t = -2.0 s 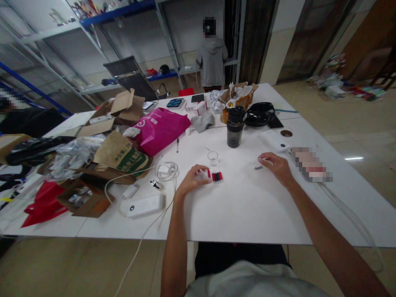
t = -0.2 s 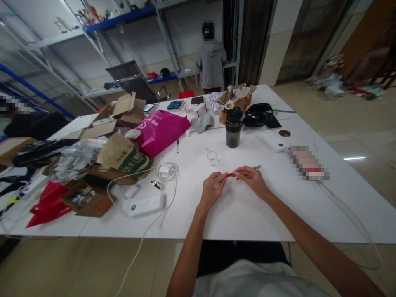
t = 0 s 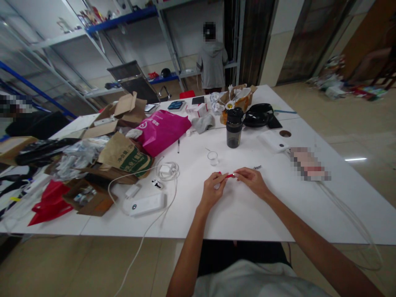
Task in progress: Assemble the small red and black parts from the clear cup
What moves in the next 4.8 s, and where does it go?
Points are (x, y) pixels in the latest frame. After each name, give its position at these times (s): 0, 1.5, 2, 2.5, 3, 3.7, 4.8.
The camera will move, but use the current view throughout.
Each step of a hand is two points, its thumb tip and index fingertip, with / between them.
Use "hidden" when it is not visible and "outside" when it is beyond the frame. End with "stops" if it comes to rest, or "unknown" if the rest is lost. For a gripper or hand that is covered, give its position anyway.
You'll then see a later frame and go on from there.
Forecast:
right hand: (234, 176)/(234, 174) (236, 176)/(235, 175) (235, 178)/(235, 175) (235, 178)/(235, 176) (235, 178)/(235, 176) (235, 179)/(235, 178) (236, 174)/(238, 184)

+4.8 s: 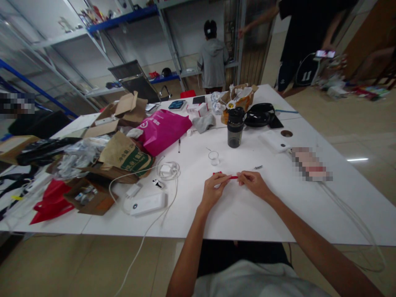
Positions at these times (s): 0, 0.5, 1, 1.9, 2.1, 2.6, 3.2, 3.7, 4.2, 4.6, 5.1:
small red sleeved clip: (233, 177) (233, 177) (232, 176) (231, 175) (231, 175) (232, 176) (228, 172) (218, 163) (210, 148) (215, 154) (217, 156)
left hand: (229, 181)/(233, 176) (228, 180)/(231, 175) (228, 179)/(231, 174) (227, 178)/(227, 175) (227, 178)/(227, 176) (229, 180)/(229, 178) (224, 176)/(224, 174) (215, 167)/(215, 165) (203, 154)/(203, 152) (189, 154)/(194, 156) (191, 154)/(195, 157)
right hand: (237, 174)/(239, 183) (236, 177)/(237, 181) (236, 176)/(237, 180) (237, 177)/(237, 177) (237, 178)/(236, 176) (238, 176)/(238, 179) (238, 175)/(239, 173) (224, 163)/(223, 159) (210, 144)/(211, 146) (214, 151)/(214, 153) (215, 154)/(215, 155)

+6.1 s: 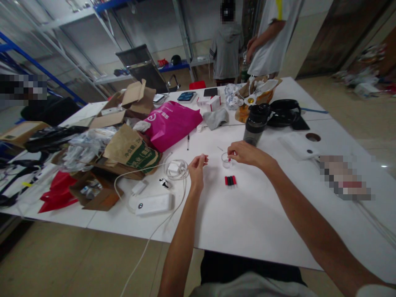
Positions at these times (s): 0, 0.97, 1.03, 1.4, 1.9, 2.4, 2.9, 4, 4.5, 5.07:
small red sleeved clip: (226, 181) (226, 181) (226, 181) (226, 181) (226, 181) (226, 181) (226, 181) (224, 178) (206, 160) (231, 172)
left hand: (203, 155)/(207, 158) (203, 155)/(207, 158) (203, 155)/(207, 158) (203, 155)/(207, 158) (204, 155)/(208, 158) (209, 157)/(211, 161) (211, 161)/(213, 163) (228, 188)/(225, 174) (209, 168)/(205, 153) (231, 181)/(232, 173)
right hand: (229, 156)/(229, 158) (230, 156)/(230, 157) (230, 156)/(230, 158) (229, 157)/(230, 158) (229, 156)/(231, 157) (259, 150)/(260, 154) (286, 161)/(283, 163) (280, 167)/(280, 166) (298, 156)/(297, 158) (263, 177)/(261, 172)

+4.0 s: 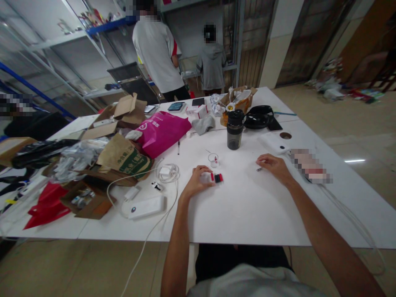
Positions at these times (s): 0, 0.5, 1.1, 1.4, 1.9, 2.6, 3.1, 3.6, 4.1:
small red sleeved clip: (212, 177) (195, 161) (216, 170) (228, 175) stops
left hand: (215, 184)/(213, 173) (196, 167)/(193, 155) (215, 177)/(217, 170) (225, 177)/(225, 175) (226, 179)/(227, 176) stops
right hand: (257, 162)/(259, 162) (270, 152)/(271, 154) (242, 171)/(242, 168) (235, 180)/(232, 177) (235, 178)/(234, 177) (234, 177)/(233, 179) (234, 176)/(236, 182) stops

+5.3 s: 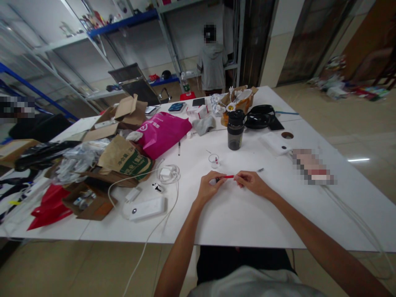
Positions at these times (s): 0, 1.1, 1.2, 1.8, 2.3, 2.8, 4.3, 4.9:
small red sleeved clip: (229, 177) (230, 178) (230, 178) (217, 167) (211, 152) (213, 159) (213, 163) (213, 163)
left hand: (226, 179)/(226, 177) (227, 180)/(227, 178) (228, 181)/(228, 178) (217, 172)/(217, 169) (197, 164)/(198, 163) (200, 163)/(202, 164) (202, 164)/(204, 166) unknown
right hand: (235, 178)/(236, 183) (235, 179)/(237, 183) (235, 179)/(237, 183) (218, 163)/(219, 163) (212, 150)/(212, 151) (212, 156)/(212, 156) (214, 160)/(213, 161) (214, 160)/(213, 161)

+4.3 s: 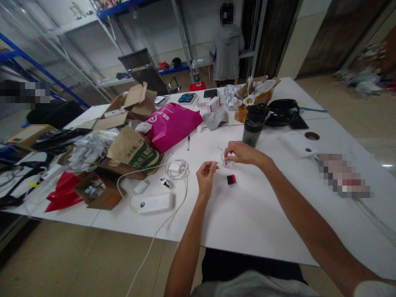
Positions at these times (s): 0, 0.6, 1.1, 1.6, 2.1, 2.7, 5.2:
right hand: (227, 158)/(225, 159) (227, 159)/(226, 159) (226, 159)/(225, 159) (226, 158)/(226, 157) (258, 149)/(257, 150) (279, 172)/(278, 169) unknown

